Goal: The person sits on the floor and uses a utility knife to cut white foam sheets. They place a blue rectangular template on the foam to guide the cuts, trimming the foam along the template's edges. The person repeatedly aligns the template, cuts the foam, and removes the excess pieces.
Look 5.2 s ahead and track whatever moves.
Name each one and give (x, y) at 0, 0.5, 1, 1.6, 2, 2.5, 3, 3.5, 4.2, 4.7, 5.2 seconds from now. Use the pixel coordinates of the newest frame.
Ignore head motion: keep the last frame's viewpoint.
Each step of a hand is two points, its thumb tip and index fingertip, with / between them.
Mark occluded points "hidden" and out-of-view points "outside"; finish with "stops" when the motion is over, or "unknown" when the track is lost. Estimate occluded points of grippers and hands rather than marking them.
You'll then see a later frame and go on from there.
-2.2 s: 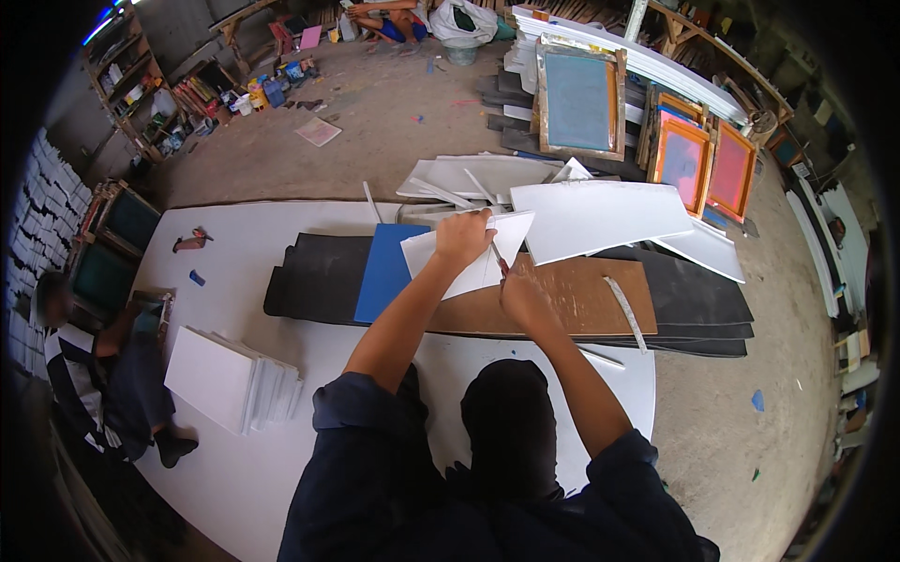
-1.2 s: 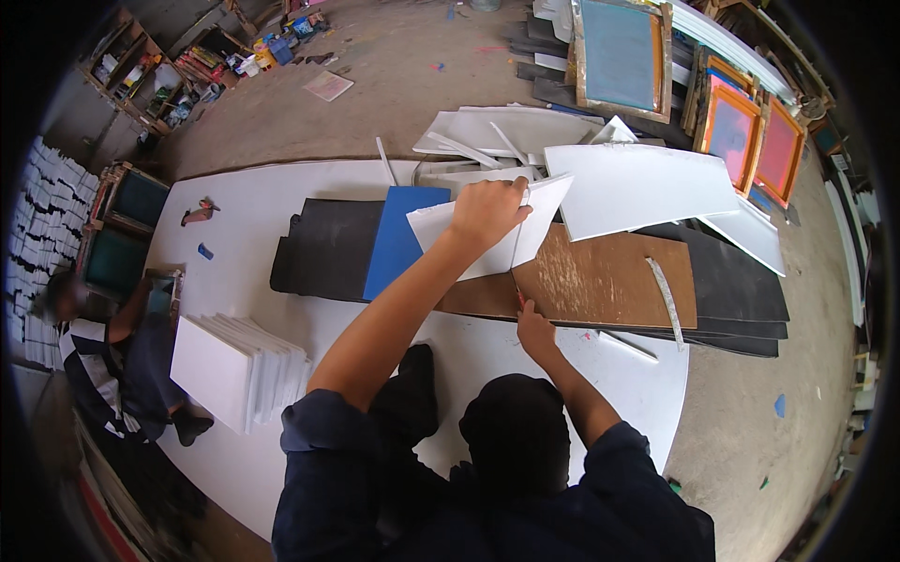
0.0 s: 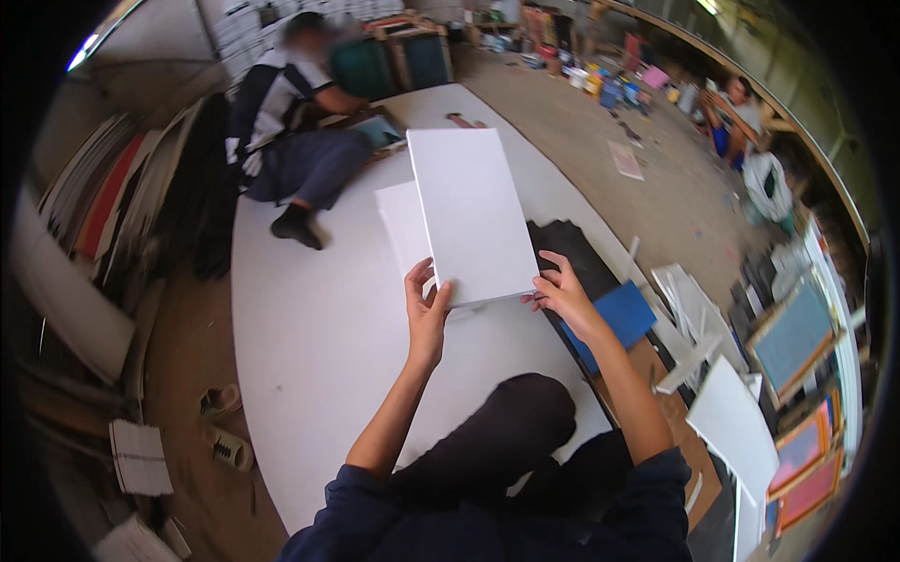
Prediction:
red utility knife: (647, 401) (652, 403) (658, 406) (648, 417) (658, 491) (680, 498) (682, 464) (674, 447) (675, 452) (684, 464) (689, 479)
blue rectangular template: (613, 320) (613, 320) (613, 320) (613, 320) (613, 320) (613, 320) (613, 320) (613, 320) (627, 320) (667, 330) (656, 400)
small white foam panel: (471, 214) (432, 233) stops
white foam offcut strip: (689, 364) (689, 364) (689, 364) (689, 364) (702, 344) (692, 342) stops
long white foam sheet: (734, 426) (734, 426) (734, 426) (734, 426) (734, 426) (730, 426) (683, 461) (671, 447) (668, 437) stops
left hand: (447, 281)/(430, 260) (420, 275)/(389, 258) (615, 322)/(615, 313) (641, 366)/(644, 363) (673, 374)/(681, 373) (689, 417)/(690, 387) (618, 399)/(624, 375) (601, 377)/(612, 358) (571, 333)/(549, 314) (599, 312)/(591, 301) (621, 353)/(622, 345)
right hand: (536, 279)/(541, 257) (509, 255)/(519, 238) (681, 377)/(685, 371) (640, 438)/(658, 426) (643, 507)/(661, 500) (663, 505)/(673, 506) (666, 474)/(672, 474) (658, 464)/(673, 461) (631, 421)/(653, 412) (674, 475)/(692, 469) (669, 447)/(686, 448)

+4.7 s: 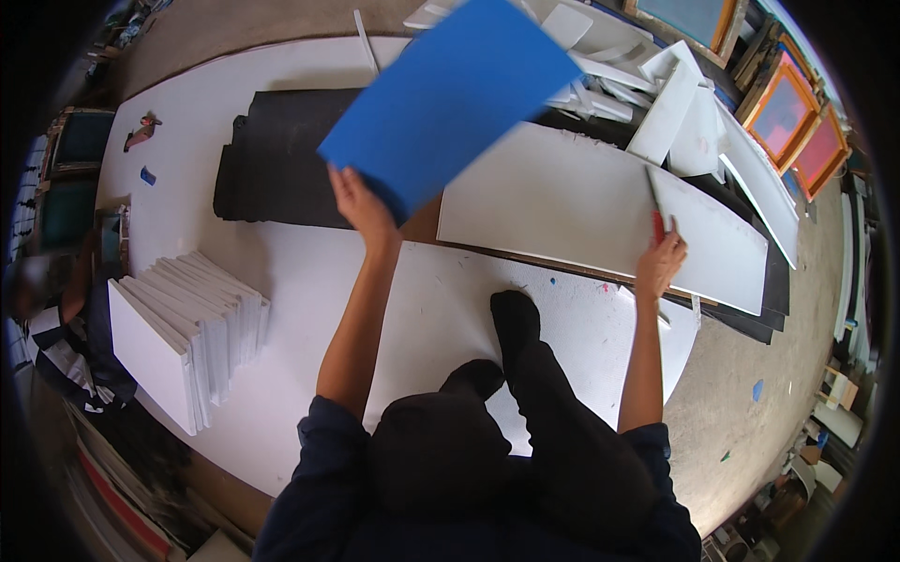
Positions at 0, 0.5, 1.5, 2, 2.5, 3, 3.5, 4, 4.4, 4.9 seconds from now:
red utility knife: (658, 222) (680, 241) stops
blue rectangular template: (447, 105) (550, 194) (530, 201) (530, 202) (517, 201) (527, 203) (527, 202) (531, 203) stops
left hand: (346, 166)/(334, 156) (439, 167)/(434, 152) (451, 208)/(446, 196) (451, 208)/(446, 192) (454, 209)/(453, 184) (453, 210)/(453, 182) (453, 205)/(448, 174) (451, 210)/(452, 179) (444, 217)/(447, 178) (438, 213)/(445, 175)
right hand: (655, 238)/(674, 219) (620, 212)/(647, 195) (602, 222)/(635, 194) (604, 224)/(633, 195) unknown

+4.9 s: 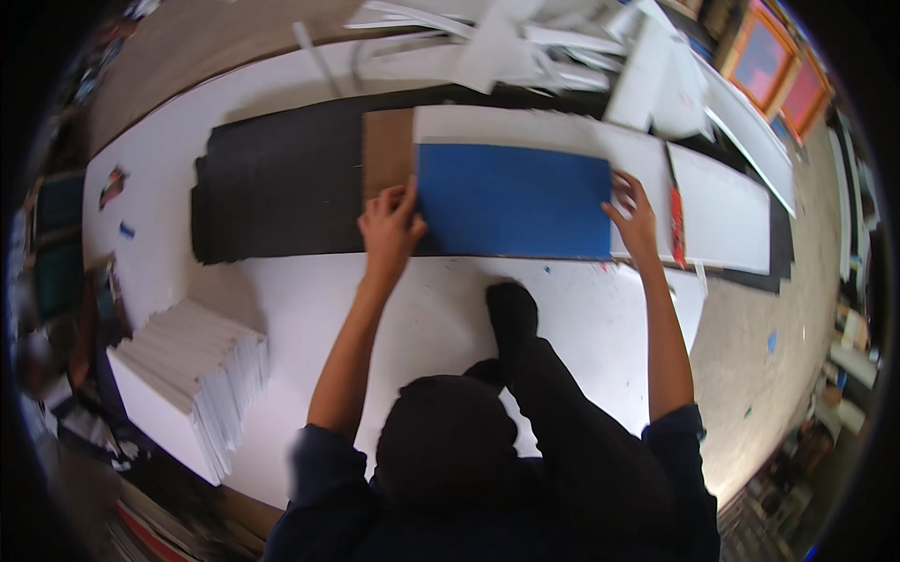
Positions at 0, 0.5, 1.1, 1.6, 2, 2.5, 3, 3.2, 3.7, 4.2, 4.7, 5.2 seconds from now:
red utility knife: (676, 211) (676, 211) (676, 211) (676, 211) (676, 211) (676, 211) (676, 211) (670, 199) (796, 306) (781, 482) (729, 448) (726, 410)
blue rectangular template: (515, 200) (507, 198) (513, 195) (515, 191) (519, 191) (510, 196) (512, 197) (508, 196) (512, 177) stops
left hand: (415, 221)/(415, 181) (400, 219)/(405, 186) (415, 212)/(415, 180) (425, 211)/(426, 177) (428, 211)/(435, 170) (506, 258)/(520, 197) (581, 252)/(600, 199) (577, 251)/(594, 198) (782, 197)/(729, 123) unknown
right hand: (604, 206)/(617, 172) (602, 197)/(615, 166) (609, 194)/(620, 164) (613, 192)/(621, 162) (613, 197)/(617, 169) (597, 197)/(605, 170) (610, 198)/(623, 171) (662, 213)/(683, 192) (778, 300)/(766, 262) (731, 461)/(747, 416) (693, 424)/(700, 391) (707, 384)/(698, 358)

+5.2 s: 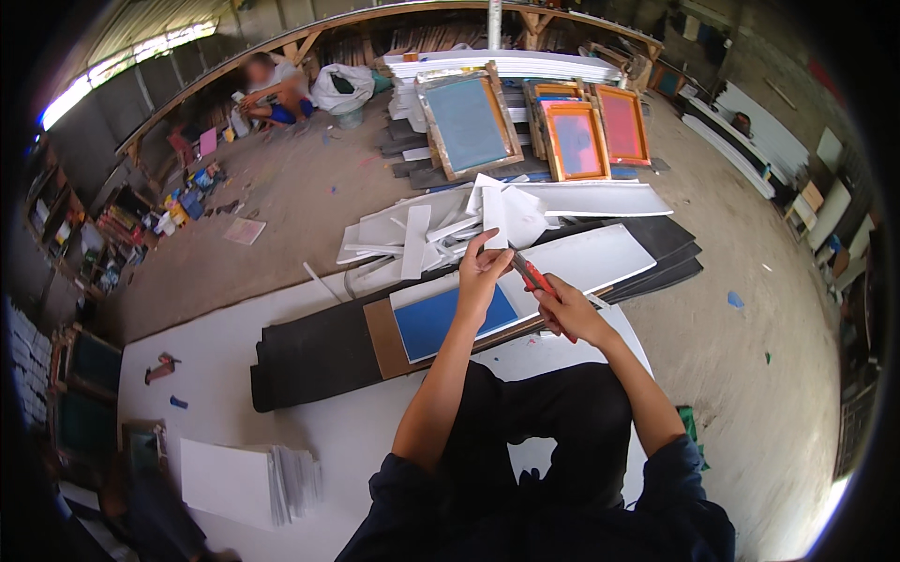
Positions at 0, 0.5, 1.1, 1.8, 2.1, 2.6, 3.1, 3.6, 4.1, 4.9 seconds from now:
red utility knife: (539, 285) (573, 274) (504, 288) (514, 312) (524, 331) (527, 347) (509, 289) (519, 314) (529, 340) (522, 299)
left hand: (509, 252)/(497, 232) (484, 267)/(477, 264) (496, 309)/(490, 290) (493, 306)/(489, 288) (493, 306)/(489, 288) (493, 306)/(489, 287) (495, 306)/(490, 288) (495, 307)/(489, 289) (494, 304)/(491, 287) (405, 340)/(380, 334)
right hand: (538, 294)/(533, 294) (567, 279)/(574, 283) (504, 298)/(509, 297) (507, 315)/(513, 313) (522, 340)/(527, 339) (526, 359)/(532, 356) (509, 302)/(514, 301) (494, 301)/(502, 297) (528, 353)/(534, 352) (517, 304)/(519, 309)

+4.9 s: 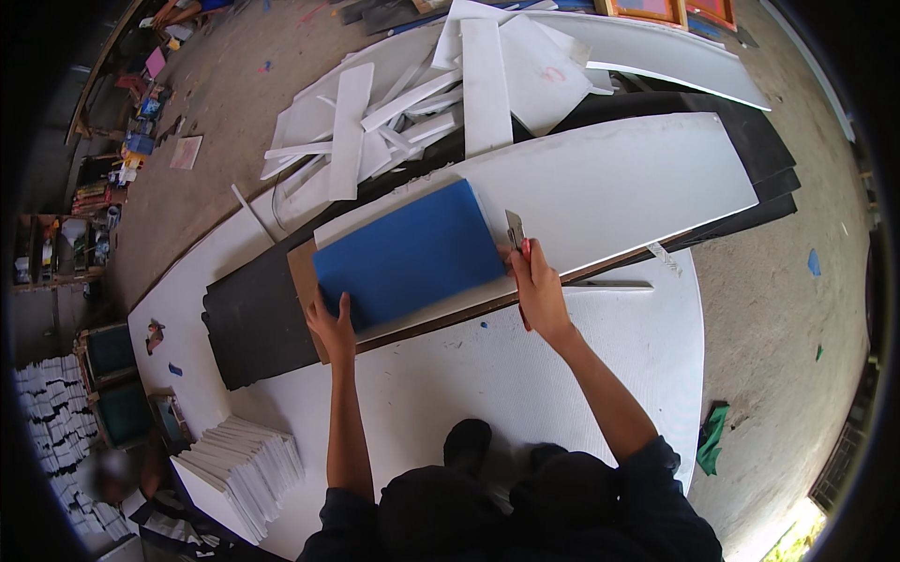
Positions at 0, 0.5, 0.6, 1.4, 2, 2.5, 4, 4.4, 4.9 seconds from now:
red utility knife: (523, 256) (501, 166) (504, 169) (534, 287) (531, 289) (530, 289) (487, 219) (486, 216) (510, 281)
blue rectangular template: (408, 254) (403, 235) (406, 235) (411, 269) (409, 266) (409, 265) (406, 278) (405, 278) (409, 270)
long white foam sheet: (539, 214) (535, 215) (536, 216) (553, 257) stops
left hand: (348, 293)/(317, 284) (358, 266)/(312, 257) (359, 269)/(314, 260) (360, 301)/(316, 299) (359, 299)/(315, 298) (358, 299)/(315, 298) (466, 191)/(463, 193) stops
right hand: (517, 253)/(521, 259) (493, 154)/(500, 157) (493, 159)/(499, 160) (536, 269)/(521, 272) (534, 271)/(520, 274) (533, 271)/(521, 272) (491, 234)/(500, 231) (487, 229)/(497, 227) (513, 292)/(524, 293)

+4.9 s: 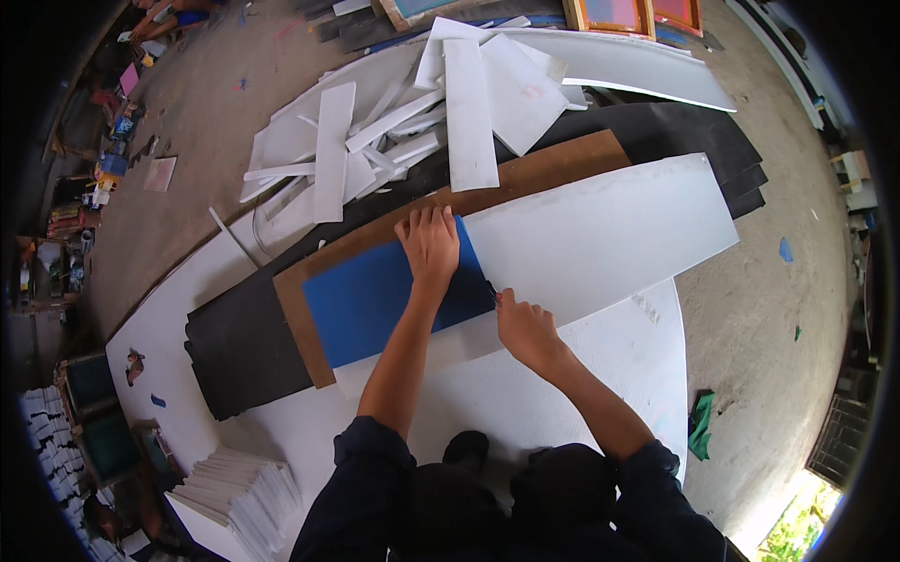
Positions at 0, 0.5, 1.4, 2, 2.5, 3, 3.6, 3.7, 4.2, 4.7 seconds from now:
red utility knife: (496, 295) (467, 234) (481, 242) (469, 235) (504, 325) (550, 287) (528, 280) (543, 283) (670, 307) (686, 292)
blue rectangular template: (395, 291) (388, 299) (388, 296) (387, 298) (389, 290) (315, 222) stops
long white foam sheet: (532, 263) (532, 263) (532, 263) (532, 263) (532, 263) (532, 263) (525, 261) (528, 262) (518, 231) (546, 181)
left hand: (447, 211)/(442, 218) (444, 212)/(442, 219) (444, 207)/(443, 216) (441, 208)/(441, 218) (441, 207)/(437, 222) (496, 293)/(492, 267) (439, 227)/(430, 209) (454, 231)/(437, 214) (466, 201)/(437, 169) (435, 240)/(391, 226)
right hand: (500, 306)/(510, 306) (470, 245)/(479, 247) (487, 259)/(497, 257) (472, 248)/(478, 248) (507, 338)/(515, 337) (542, 286)/(552, 289) (527, 284)/(538, 284) (537, 280)/(541, 282) (660, 335)/(665, 270) (692, 317)/(693, 267)

